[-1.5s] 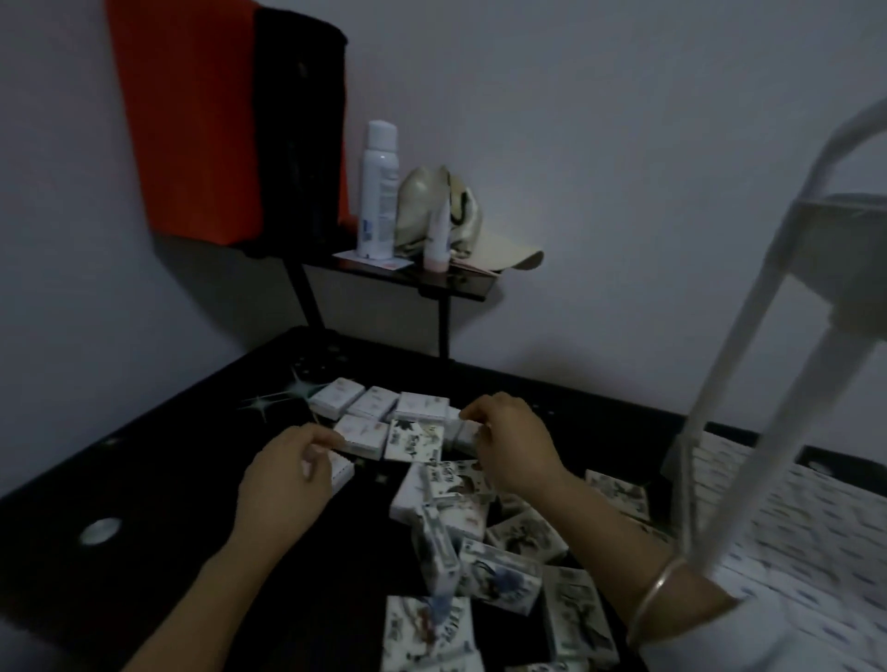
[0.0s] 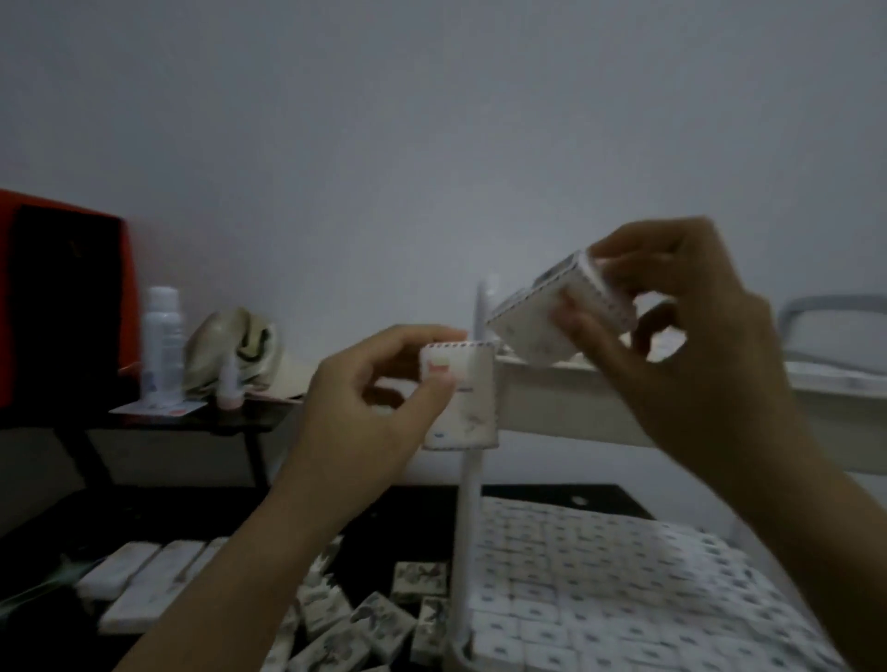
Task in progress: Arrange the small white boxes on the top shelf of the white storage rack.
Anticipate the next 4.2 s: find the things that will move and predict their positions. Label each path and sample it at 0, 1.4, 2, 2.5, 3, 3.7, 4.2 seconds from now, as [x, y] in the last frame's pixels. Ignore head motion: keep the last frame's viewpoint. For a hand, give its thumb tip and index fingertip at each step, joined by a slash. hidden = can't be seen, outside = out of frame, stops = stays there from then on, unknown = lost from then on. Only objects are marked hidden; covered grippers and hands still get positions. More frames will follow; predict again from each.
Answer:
small white box with striped edges: [459, 396] [758, 339] hidden hidden hidden hidden hidden
small white box with striped edges: [139, 607] [139, 607] [139, 607] [139, 607] [139, 607] [130, 600] [317, 482]
small white box with striped edges: [267, 555] [267, 555] [267, 555] [267, 555] [267, 555] [250, 531] [390, 414]
left hand: [457, 367]/[473, 339] [769, 338]/[759, 322] [733, 301]/[752, 311] [313, 456]/[334, 474] [168, 591]/[150, 556] [166, 597]/[146, 572] [321, 455]/[345, 420]
right hand: [556, 311]/[606, 239] [772, 357]/[750, 358] [778, 302]/[759, 313] [341, 519]/[337, 526] [275, 528]/[279, 512] [248, 526]/[263, 504] [399, 389]/[418, 380]

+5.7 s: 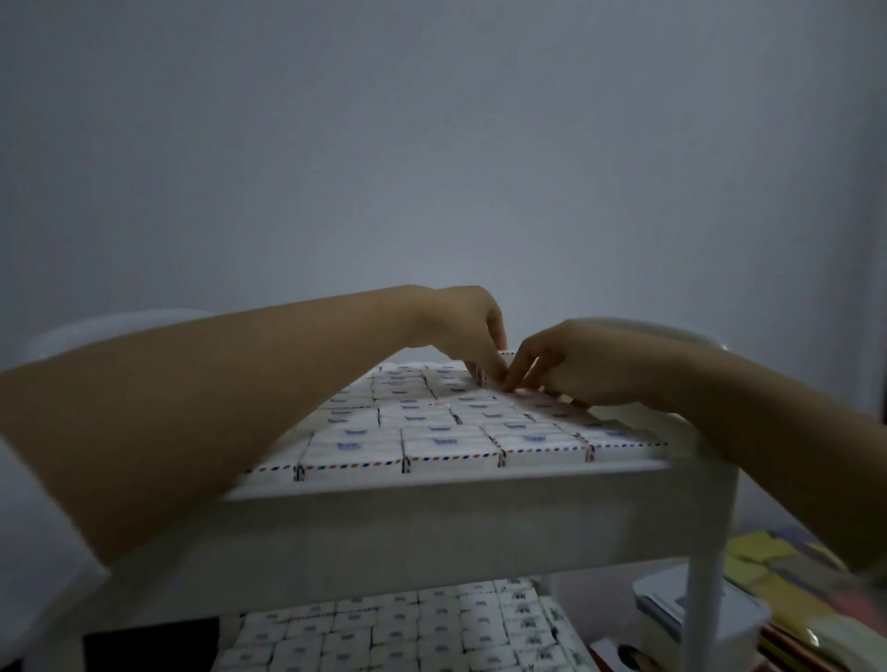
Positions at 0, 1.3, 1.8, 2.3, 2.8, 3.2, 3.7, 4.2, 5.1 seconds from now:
small white box with striped edges: outside outside outside outside outside hidden [394, 308] [469, 301] hidden
small white box with striped edges: outside outside outside outside outside [90, 483] [507, 286] [494, 377] hidden
left hand: [512, 375]/[507, 352] outside outside outside outside outside [408, 269]/[409, 238] [472, 274]/[481, 261] [480, 354]/[485, 360]
right hand: [552, 371]/[502, 389] outside outside outside outside unknown

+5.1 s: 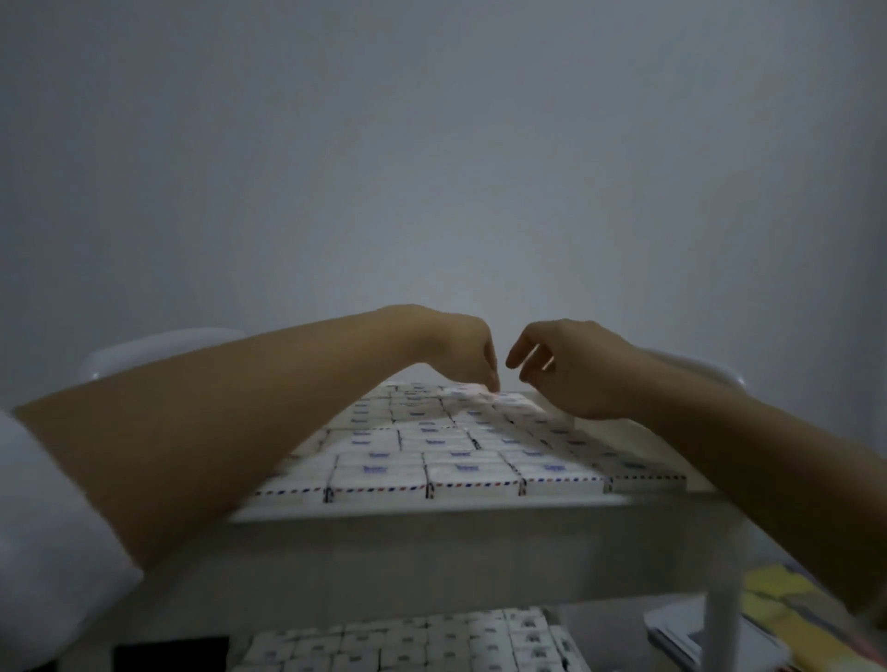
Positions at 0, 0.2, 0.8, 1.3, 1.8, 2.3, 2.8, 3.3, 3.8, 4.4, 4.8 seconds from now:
small white box with striped edges: outside outside outside outside outside outside [199, 525] [470, 338] [449, 327] [498, 361] [497, 371]
small white box with striped edges: hidden hidden hidden outside outside outside [315, 499] [601, 328] [518, 367] hidden hidden
left hand: [495, 377]/[500, 383] [427, 316]/[436, 335] outside outside outside outside [99, 515]/[189, 464] [489, 312]/[482, 291] [446, 307]/[456, 286] [505, 351]/[503, 329] [506, 368]/[506, 351]
right hand: [532, 369]/[503, 361] [408, 348]/[419, 356] outside outside outside outside [349, 485]/[322, 394] [587, 309]/[614, 291] [524, 345]/[516, 330] [512, 387]/[499, 394] [532, 382]/[513, 392]

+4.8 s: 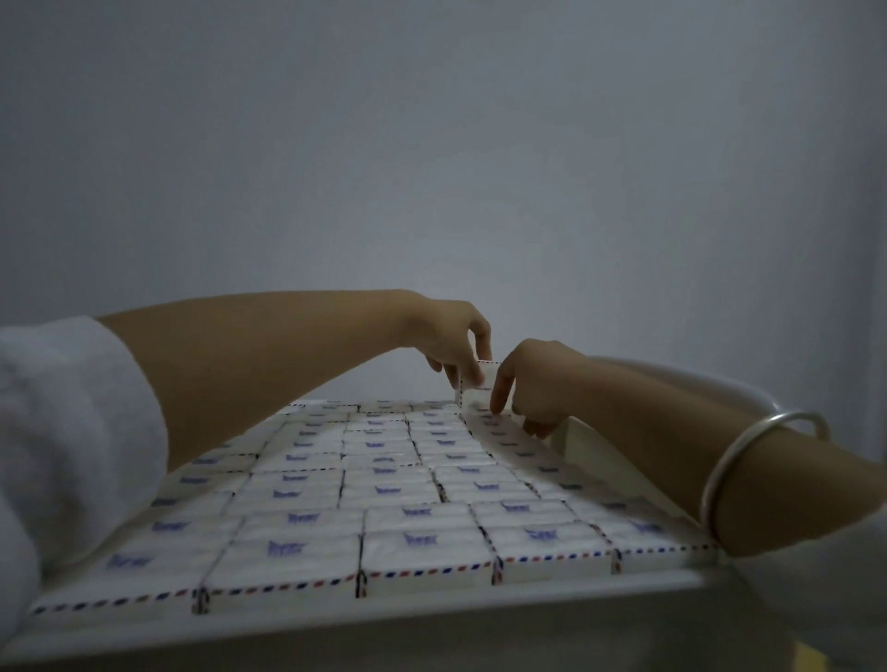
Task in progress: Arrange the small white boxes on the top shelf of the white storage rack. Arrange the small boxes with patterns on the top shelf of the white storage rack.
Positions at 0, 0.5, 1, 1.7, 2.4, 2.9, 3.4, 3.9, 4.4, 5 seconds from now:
small box with purple cartoon pattern: hidden hidden hidden hidden hidden hidden hidden [625, 376] [684, 391] [648, 399]
small box with brown cartoon pattern: hidden hidden hidden hidden hidden hidden hidden [802, 475] [811, 502] [784, 490]
left hand: [488, 381]/[487, 363] [443, 356]/[477, 391] [316, 308]/[362, 333] unknown
right hand: [517, 399]/[495, 409] [513, 412]/[511, 410] [296, 419]/[332, 417] unknown

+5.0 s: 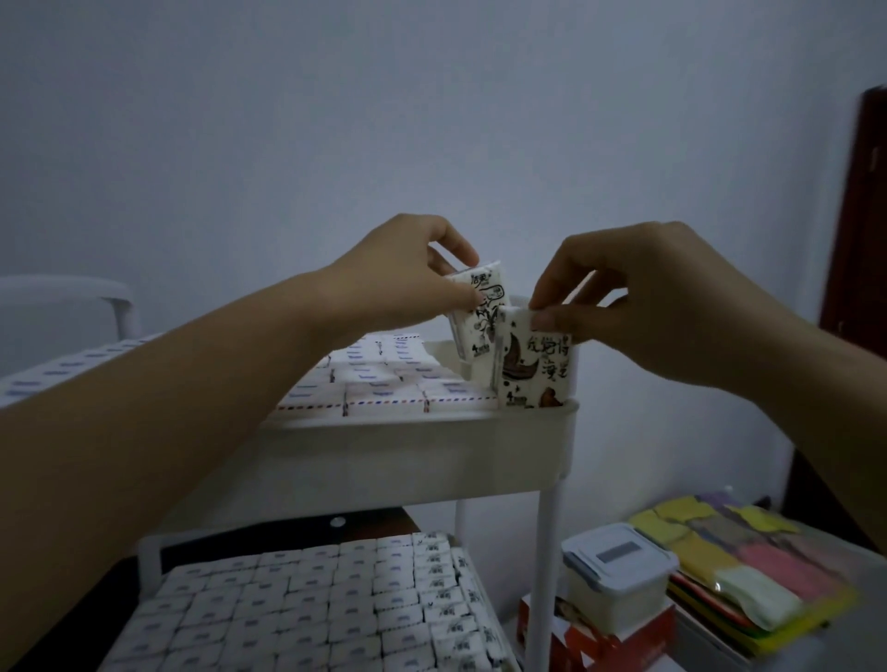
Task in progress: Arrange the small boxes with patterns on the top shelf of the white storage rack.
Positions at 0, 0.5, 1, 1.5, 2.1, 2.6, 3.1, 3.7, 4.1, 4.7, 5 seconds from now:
small box with purple cartoon pattern: [478, 312] [501, 340] [487, 385] hidden hidden hidden hidden hidden hidden hidden hidden
small box with brown cartoon pattern: [535, 360] [521, 400] [530, 400] stops
small box with blue and red cartoon pattern: outside outside outside outside outside outside outside [211, 501] [420, 304] [506, 365] hidden
small box with purple cartoon pattern: outside outside outside outside outside outside outside [322, 623] [523, 322] [495, 246] [495, 310]
left hand: [488, 294]/[483, 264] [510, 325]/[504, 294] [491, 360]/[513, 370] outside unknown
right hand: [529, 321]/[535, 309] [525, 386]/[507, 391] [540, 366]/[505, 353] outside outside outside outside [339, 636]/[339, 538] [524, 259]/[519, 267] [509, 229]/[524, 209] [476, 286]/[489, 262]

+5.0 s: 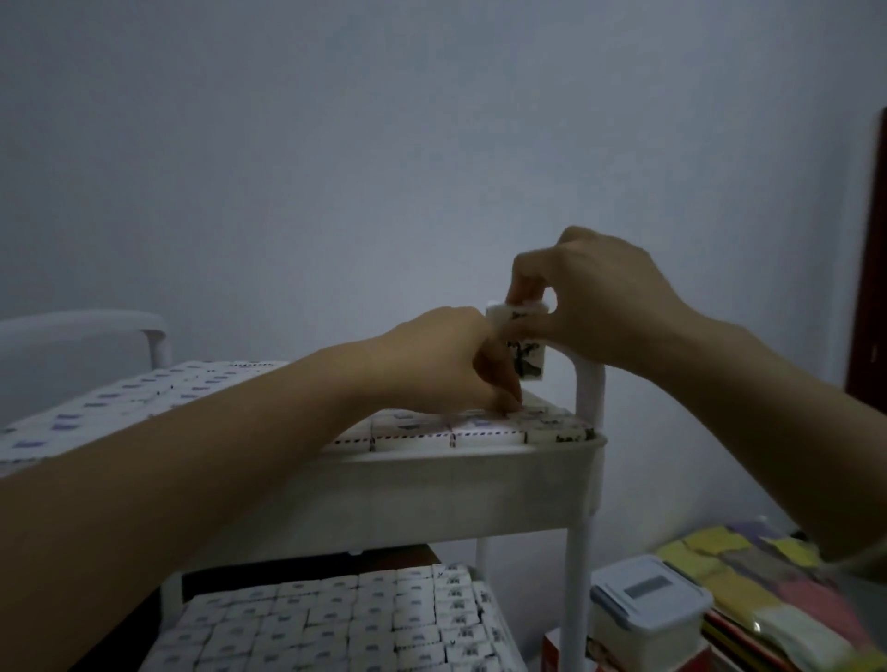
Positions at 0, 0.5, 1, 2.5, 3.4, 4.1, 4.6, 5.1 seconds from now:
small box with blue and red cartoon pattern: hidden hidden hidden outside outside [367, 345] [385, 355] [468, 359]
small box with blue cartoon pattern: outside outside outside outside [346, 643] [483, 345] [493, 385] hidden
left hand: [521, 398]/[529, 399] [416, 342]/[456, 371] [41, 578]/[72, 639] outside [114, 654]/[186, 577] [375, 313]/[388, 259] [376, 357]/[405, 343] [491, 335]/[482, 327]
right hand: [498, 316]/[510, 292] [489, 398]/[488, 396] [126, 628]/[121, 615] outside [348, 656]/[340, 599] [486, 331]/[479, 295] [485, 389]/[465, 373] [483, 390]/[473, 384]

